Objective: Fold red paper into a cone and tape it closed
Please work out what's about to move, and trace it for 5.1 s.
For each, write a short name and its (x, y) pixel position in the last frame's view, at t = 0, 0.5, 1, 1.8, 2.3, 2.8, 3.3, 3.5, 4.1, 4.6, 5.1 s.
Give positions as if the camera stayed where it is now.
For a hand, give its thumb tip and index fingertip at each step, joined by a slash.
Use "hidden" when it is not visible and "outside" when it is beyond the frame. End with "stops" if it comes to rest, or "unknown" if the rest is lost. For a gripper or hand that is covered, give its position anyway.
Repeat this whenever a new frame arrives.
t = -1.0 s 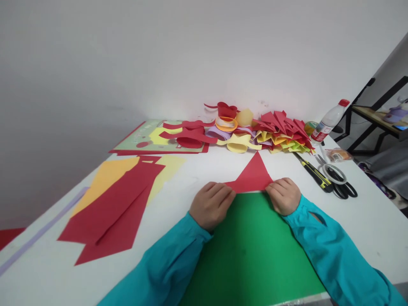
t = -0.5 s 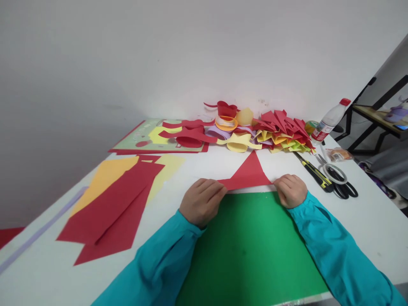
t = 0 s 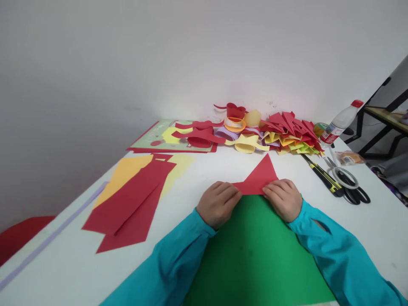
red paper sheet: (261, 179) (261, 182) (267, 182) (268, 179) (258, 183) (257, 190) (260, 184) (259, 187) (260, 184) (260, 183) hidden
yellow and black utility knife: (325, 177) (325, 177) (325, 177) (325, 177) (325, 177) (320, 168) (299, 176) (294, 182) (298, 192) (291, 194) (291, 195)
left hand: (240, 196)/(243, 197) (258, 208)/(260, 205) (246, 198)/(248, 198) (238, 196)/(240, 191) (243, 203)/(249, 202) (233, 220)/(239, 211) (254, 205)/(251, 183) (254, 207)/(252, 182) (255, 205)/(261, 186) (256, 207)/(262, 187) unknown
right hand: (266, 196)/(263, 190) (264, 207)/(258, 202) (273, 201)/(264, 197) (277, 197)/(268, 192) (281, 196)/(273, 191) (322, 177)/(324, 169) (304, 186)/(300, 173) (297, 189)/(292, 178) (306, 201)/(295, 190) (294, 205)/(286, 193) (295, 205)/(287, 193)

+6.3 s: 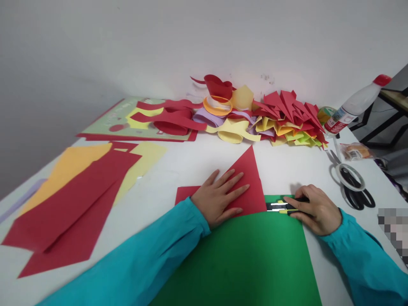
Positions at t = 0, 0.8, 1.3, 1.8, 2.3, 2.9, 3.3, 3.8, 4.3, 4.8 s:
red paper sheet: hidden hidden hidden (248, 183) (247, 183) (248, 183) (248, 182) (248, 182) (248, 182) (261, 178)
yellow and black utility knife: (286, 206) (284, 207) (282, 210) (280, 210) (276, 213) (274, 215) (272, 217) (268, 217) (268, 219) (288, 210)
right hand: (293, 212)/(283, 199) (292, 214)/(281, 199) (289, 216)/(279, 201) (288, 217)/(278, 201) (286, 218)/(277, 202) (284, 221)/(274, 204) (282, 222)/(272, 205) (278, 223)/(270, 206) (274, 224)/(268, 206) (286, 214)/(280, 197)

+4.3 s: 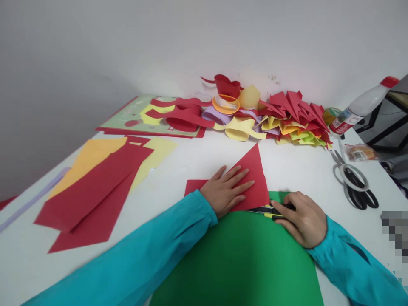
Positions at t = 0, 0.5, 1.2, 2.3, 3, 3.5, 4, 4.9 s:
red paper sheet: (252, 178) (266, 175) stops
yellow and black utility knife: (272, 212) (286, 203) (284, 204) (279, 207) (276, 207) (274, 208) (281, 204) (274, 206)
left hand: (244, 197)/(253, 182) (257, 186)/(265, 173) (244, 190)/(252, 175) (245, 190)/(253, 175) (245, 190)/(252, 176) (244, 190)/(252, 175) (244, 182)/(253, 170) (243, 184)/(252, 173)
right hand: (278, 219)/(271, 201) (289, 210)/(284, 194) (287, 213)/(280, 197) (283, 215)/(277, 199) (280, 215)/(274, 198) (278, 216)/(272, 199) (287, 211)/(281, 196) (281, 213)/(274, 197)

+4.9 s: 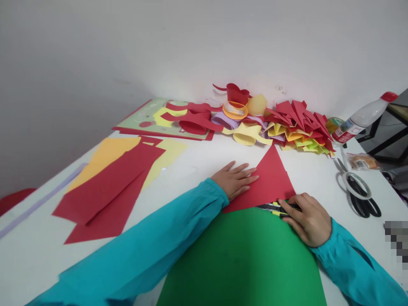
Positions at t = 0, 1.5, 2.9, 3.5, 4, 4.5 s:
yellow and black utility knife: (279, 209) (267, 216) (307, 179) (308, 181) (303, 202) (275, 212)
right hand: (286, 217)/(279, 200) (277, 226)/(267, 208) (311, 185)/(310, 174) (312, 185)/(310, 176) (306, 206)/(301, 192) (281, 219)/(275, 203)

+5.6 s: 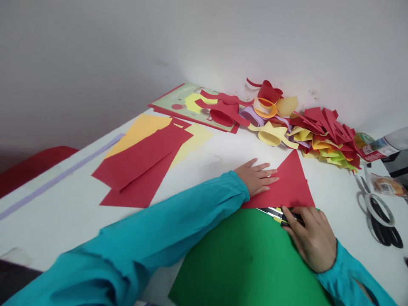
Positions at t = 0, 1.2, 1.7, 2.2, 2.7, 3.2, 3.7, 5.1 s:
yellow and black utility knife: (281, 216) (274, 217) (272, 217) (269, 216) (267, 217) (266, 217) (256, 236) (369, 205)
left hand: (269, 188)/(278, 180) (269, 188)/(279, 180) (269, 188)/(278, 180) (269, 188)/(279, 180) (269, 188)/(279, 180) (269, 188)/(279, 179) (269, 187)/(278, 179) (167, 140)/(158, 129)
right hand: (287, 225)/(282, 207) (282, 225)/(276, 207) (281, 224)/(275, 207) (279, 224)/(275, 206) (278, 225)/(272, 206) (276, 225)/(272, 207) (271, 237)/(263, 221) (335, 195)/(343, 187)

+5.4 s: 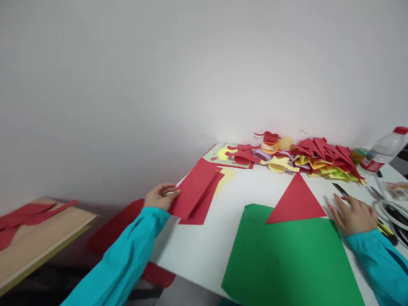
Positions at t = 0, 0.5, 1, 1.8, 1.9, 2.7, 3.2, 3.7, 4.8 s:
red paper sheet: (297, 202) (294, 203) (296, 196) (296, 197) (294, 198) (296, 214) (300, 205) (286, 207) (287, 220)
left hand: (182, 189)/(176, 187) (198, 193)/(192, 183) (291, 223)/(287, 205) (291, 218)/(286, 208) (290, 215)/(287, 208) (300, 209)/(295, 206) (282, 192)/(276, 191) (272, 197)/(266, 194) (285, 248)/(286, 210)
right hand: (332, 205)/(334, 196) (308, 221)/(307, 203) (301, 208)/(300, 194) (317, 194)/(314, 187) (313, 197)/(313, 187) (291, 227)/(296, 204) (330, 192)/(330, 183) (310, 207)/(311, 191) (294, 227)/(293, 203)

